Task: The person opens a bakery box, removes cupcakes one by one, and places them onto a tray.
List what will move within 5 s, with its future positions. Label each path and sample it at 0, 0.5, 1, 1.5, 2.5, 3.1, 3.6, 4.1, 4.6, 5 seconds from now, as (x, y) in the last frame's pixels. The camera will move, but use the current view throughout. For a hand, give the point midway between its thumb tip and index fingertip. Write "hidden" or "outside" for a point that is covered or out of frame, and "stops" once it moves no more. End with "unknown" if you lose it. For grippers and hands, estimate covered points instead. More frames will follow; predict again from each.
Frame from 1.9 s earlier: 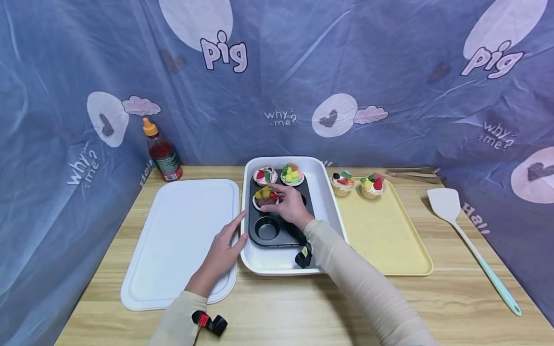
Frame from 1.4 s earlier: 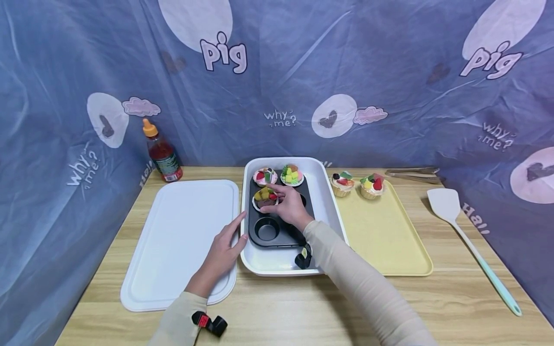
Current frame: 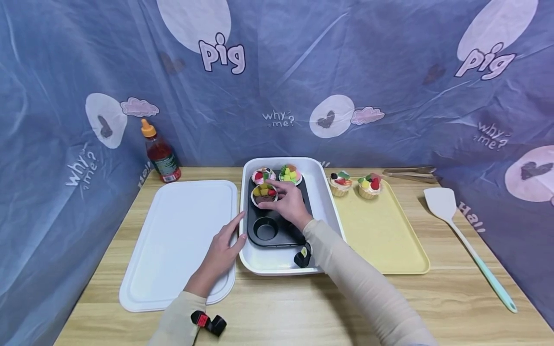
chocolate cupcake with fruit topping: (264, 195) (273, 189) (294, 184) (319, 185) (352, 198) (353, 207) stops
right hand: (265, 194) (275, 186) (299, 181) (325, 180) (361, 194) (361, 203) stops

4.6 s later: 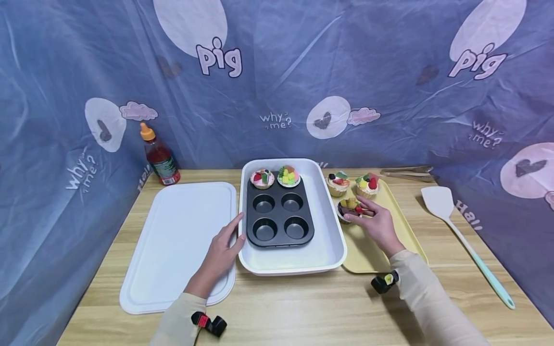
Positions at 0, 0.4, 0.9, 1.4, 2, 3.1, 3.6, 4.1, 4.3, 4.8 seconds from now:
right hand: (359, 206) (359, 204) (363, 199) (357, 179) (320, 166) (293, 172) stops

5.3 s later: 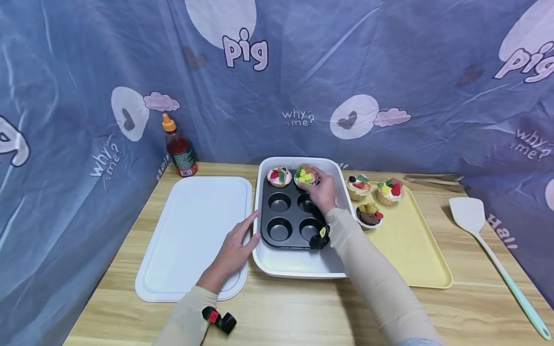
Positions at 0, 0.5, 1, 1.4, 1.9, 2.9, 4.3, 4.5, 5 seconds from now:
cupcake with yellow and green fruit topping: (306, 176) (305, 176) (305, 176) (306, 173) (311, 167) (375, 181) (408, 216) stops
right hand: (310, 175) (309, 176) (309, 175) (311, 172) (317, 164) (389, 179) (422, 217) stops

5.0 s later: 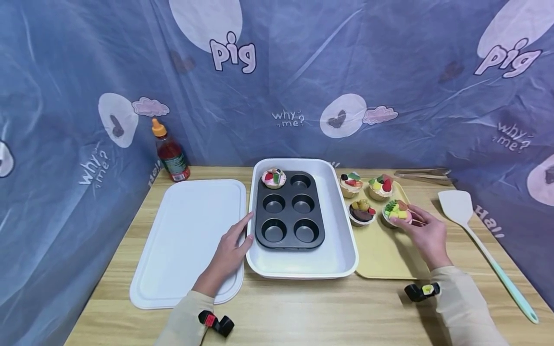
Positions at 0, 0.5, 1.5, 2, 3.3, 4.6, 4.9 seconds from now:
right hand: (410, 213) (410, 213) (391, 168) (328, 152) (278, 176) stops

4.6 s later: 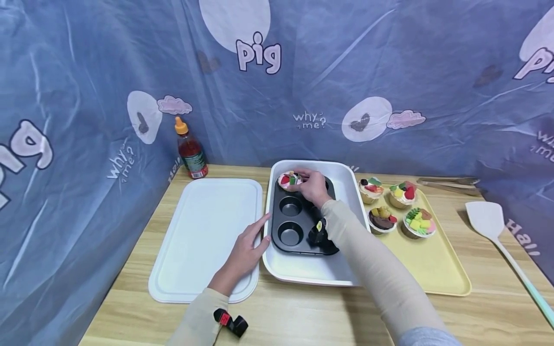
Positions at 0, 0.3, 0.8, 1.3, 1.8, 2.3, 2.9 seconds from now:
pink cupcake with strawberry and leaf: (290, 181) (290, 181) (290, 178) (297, 174) (319, 174) (356, 192) (390, 226)
right hand: (296, 179) (295, 180) (294, 178) (303, 171) (328, 170) (368, 189) (402, 226)

